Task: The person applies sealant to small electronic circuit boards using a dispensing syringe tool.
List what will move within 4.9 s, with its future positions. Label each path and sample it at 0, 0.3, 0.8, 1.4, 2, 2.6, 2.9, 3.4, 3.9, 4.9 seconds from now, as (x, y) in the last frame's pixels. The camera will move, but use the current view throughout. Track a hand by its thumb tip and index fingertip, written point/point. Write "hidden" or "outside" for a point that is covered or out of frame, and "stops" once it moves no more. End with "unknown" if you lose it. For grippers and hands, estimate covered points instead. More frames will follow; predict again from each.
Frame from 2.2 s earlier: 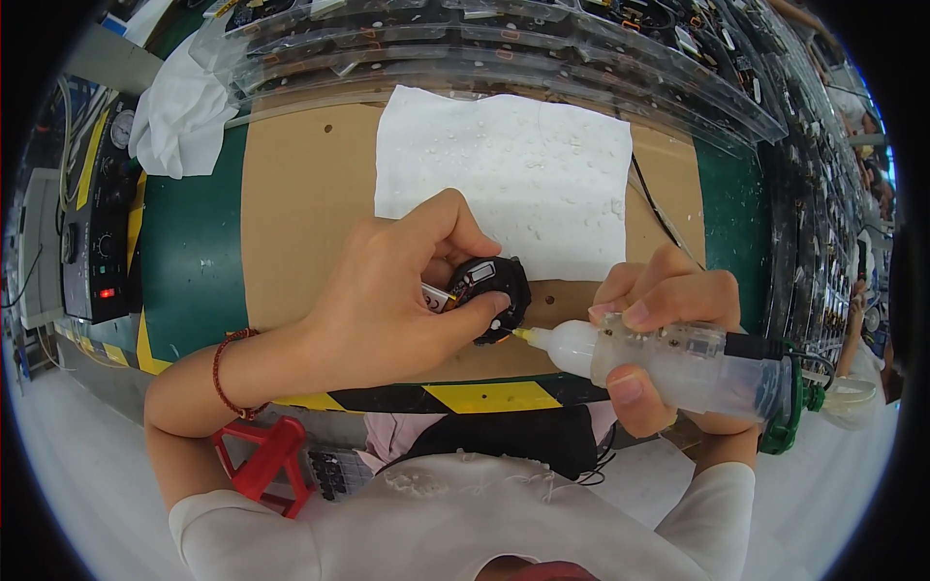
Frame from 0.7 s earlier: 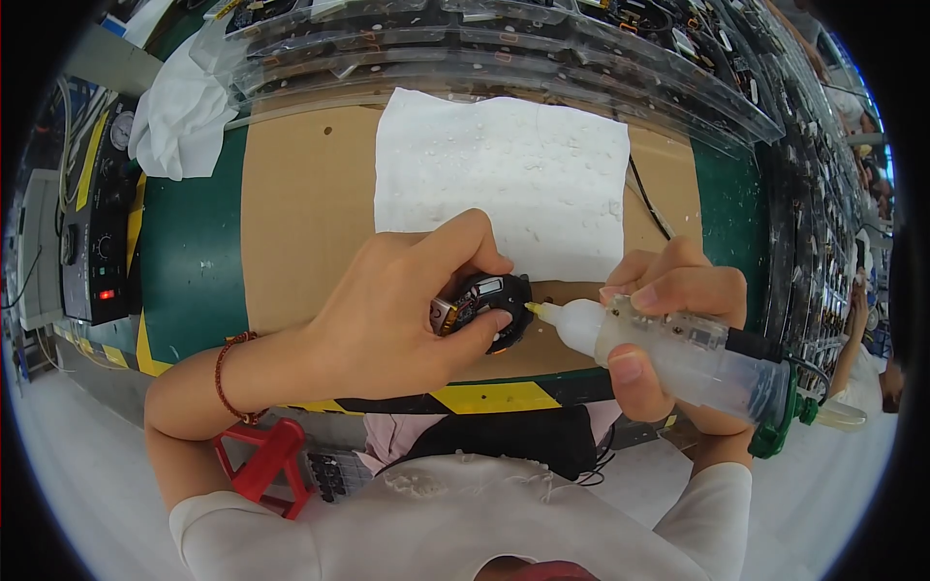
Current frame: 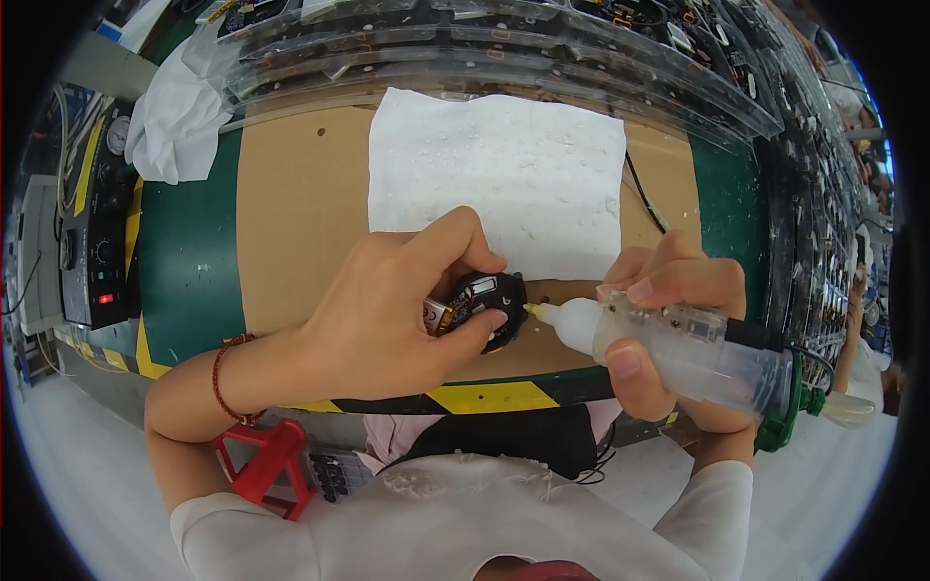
glue dispensing syringe with green cap: (680, 353) (680, 353) (681, 351) (690, 358) (708, 276) (689, 255) (686, 262) (673, 258) (641, 283) (641, 293)
black round case with circuit board: (485, 309) (486, 309) (487, 308) (485, 308) outside outside hidden hidden hidden hidden
left hand: (483, 323)/(475, 274) (487, 316)/(478, 272) (488, 316)/(478, 271) (486, 313)/(479, 269) outside outside outside outside outside outside
right hand: (592, 366)/(649, 291) (592, 370)/(648, 293) (590, 372)/(648, 288) (599, 371)/(658, 292) (653, 253)/(694, 211) (629, 224)/(665, 199) (624, 227)/(662, 206) (613, 232)/(655, 206) (580, 256)/(635, 235) (575, 265)/(624, 242)

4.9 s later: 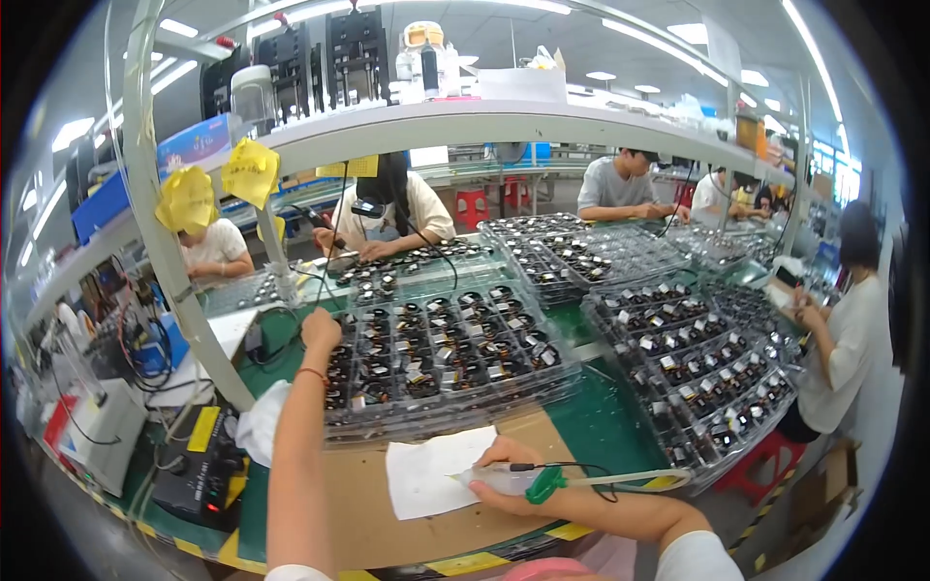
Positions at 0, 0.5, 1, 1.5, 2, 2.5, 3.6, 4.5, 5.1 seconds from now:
glue dispensing syringe with green cap: (509, 482) (516, 482) (529, 465) (515, 493) (502, 514) (500, 546) stops
black round case with circuit board: hidden (348, 416) (456, 530) (457, 521) stops
left hand: (335, 321)/(328, 320) (343, 427)/(356, 412) (449, 534)/(455, 514) (459, 543)/(452, 504) (455, 541)/(452, 504) (456, 545)/(454, 507) (460, 538)/(449, 503) stops
right hand: (474, 484)/(485, 466) (481, 488)/(491, 469) (488, 478)/(499, 450) (493, 519)/(502, 480) (481, 537)/(481, 499) (479, 564)/(484, 533) (472, 561)/(480, 544) stops

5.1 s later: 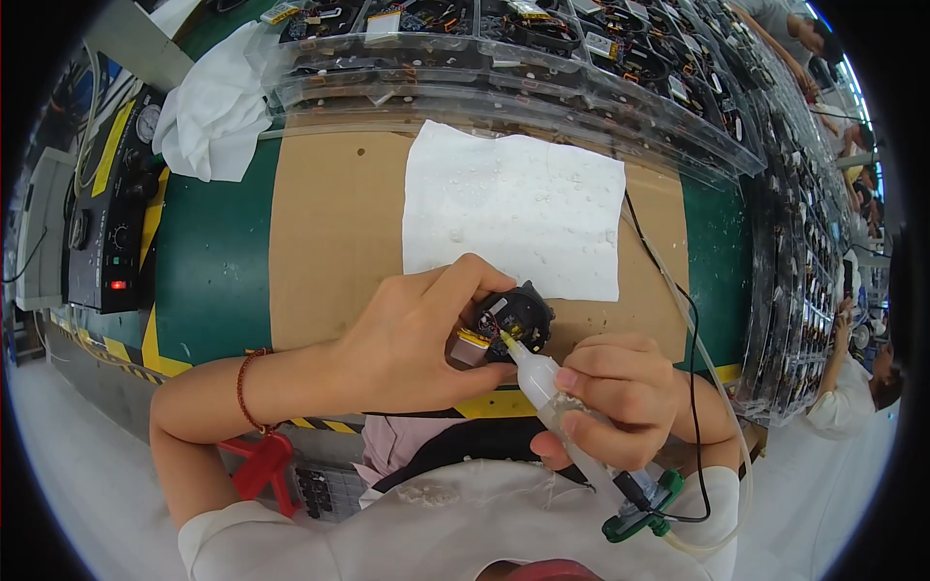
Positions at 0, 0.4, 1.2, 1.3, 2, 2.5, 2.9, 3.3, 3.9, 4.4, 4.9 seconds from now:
glue dispensing syringe with green cap: (587, 439) (596, 435) (653, 380) (654, 381) (658, 377) (658, 379) (658, 373) (659, 361) (652, 364) (662, 363) (668, 355)
black round case with circuit board: (511, 321) (511, 322) (505, 329) stops
left hand: (508, 368)/(504, 290) (507, 369)/(503, 291) (495, 367)/(513, 291) (492, 368)/(512, 292) (485, 371)/(510, 297) (486, 369)/(523, 301) (481, 370)/(525, 303) (475, 372)/(524, 306) (477, 369)/(525, 307) (478, 368)/(522, 307) (481, 371)/(511, 303)
right hand: (533, 430)/(569, 427) (540, 435)/(577, 417) (588, 385)/(636, 336) (591, 381)/(636, 331) (593, 379)/(641, 328) (588, 396)/(644, 337) (588, 392)/(642, 328) (597, 384)/(641, 314) (580, 387)/(624, 314) (597, 387)/(639, 314) (600, 373)/(647, 305)

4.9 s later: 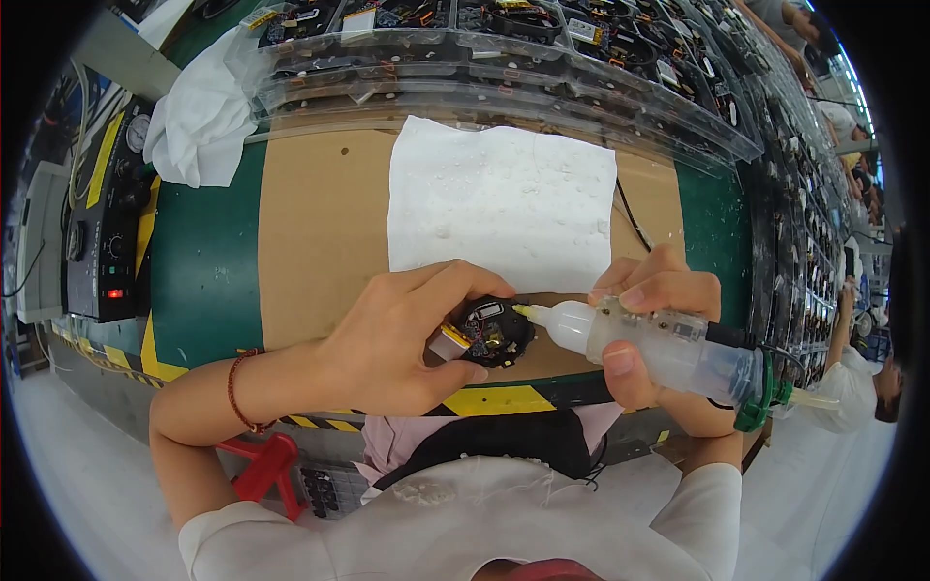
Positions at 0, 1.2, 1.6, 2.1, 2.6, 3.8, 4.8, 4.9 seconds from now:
glue dispensing syringe with green cap: (663, 350) hidden (627, 381) (626, 380) (624, 381) (624, 378) (633, 379) (634, 380)
black round case with circuit board: (493, 330) (473, 296) stops
left hand: (472, 368)/(500, 298) (478, 303)/(477, 260) stops

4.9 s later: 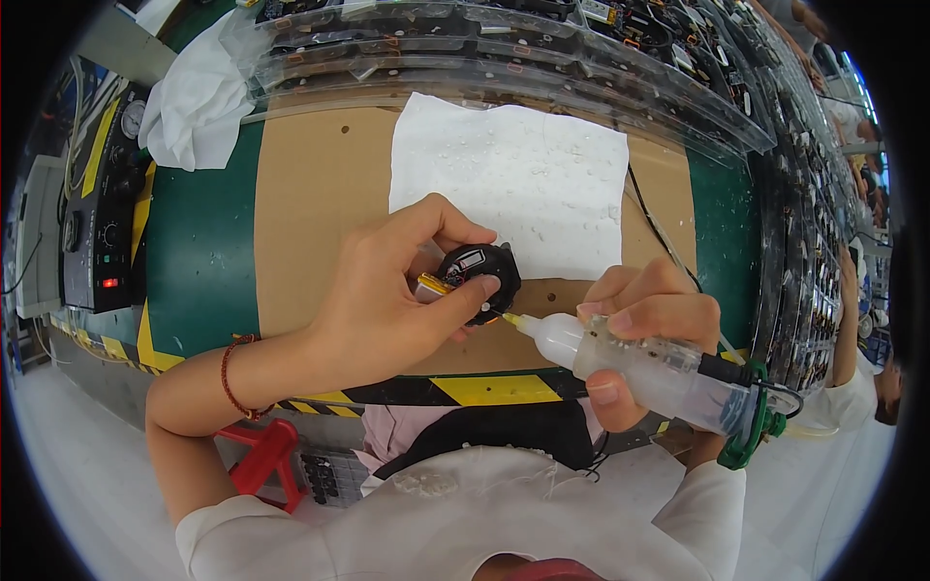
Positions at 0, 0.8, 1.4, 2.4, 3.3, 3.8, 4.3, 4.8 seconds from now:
glue dispensing syringe with green cap: (648, 373) (664, 357) (655, 358) (659, 352) (721, 312) (672, 257) stops
black round case with circuit board: (480, 280) (483, 285) (483, 287) (483, 286) (483, 275) outside outside hidden
left hand: (484, 290)/(482, 248) (483, 293)/(485, 250) (483, 294)/(486, 251) (485, 292)/(485, 252) (486, 309)/(498, 224) outside outside outside
right hand: (576, 400)/(627, 323) (597, 361)/(656, 293) (579, 356)/(640, 291) (581, 348)/(644, 287) (675, 301)/(728, 248) (627, 230)/(651, 208) (613, 237)/(638, 210) (614, 245)/(644, 211)

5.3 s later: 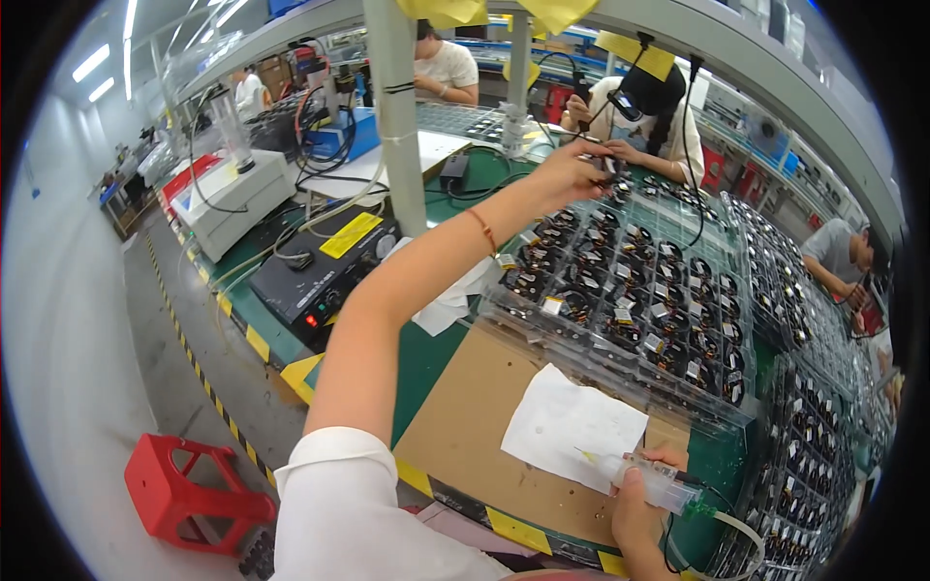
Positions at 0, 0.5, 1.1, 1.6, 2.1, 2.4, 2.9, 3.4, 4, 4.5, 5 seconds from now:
glue dispensing syringe with green cap: (651, 482) (642, 474) (643, 492) (653, 489) (639, 488) (627, 482) (632, 466) (647, 469) (647, 508) (604, 524) (594, 532)
black round case with circuit board: (604, 170) (582, 427) (551, 486) (549, 489) (539, 488) (524, 488) (516, 488) (523, 483) (545, 491) stops
left hand: (595, 179)/(598, 153) (583, 405)/(583, 402) (515, 513)/(557, 469) (521, 516)/(551, 462) (516, 510)/(565, 466) (501, 512)/(550, 471) (489, 511)/(528, 468) (507, 507)/(533, 461) (527, 514)/(545, 470) stops
right hand: (627, 469)/(649, 455) (623, 461)/(646, 447) (619, 475)/(648, 456) (620, 476)/(654, 454) (607, 468)/(635, 449) (598, 463)/(625, 448) (605, 457)/(630, 441) (622, 455)/(646, 442) (625, 531)/(658, 491) (567, 541)/(607, 504) (552, 545)/(594, 512)

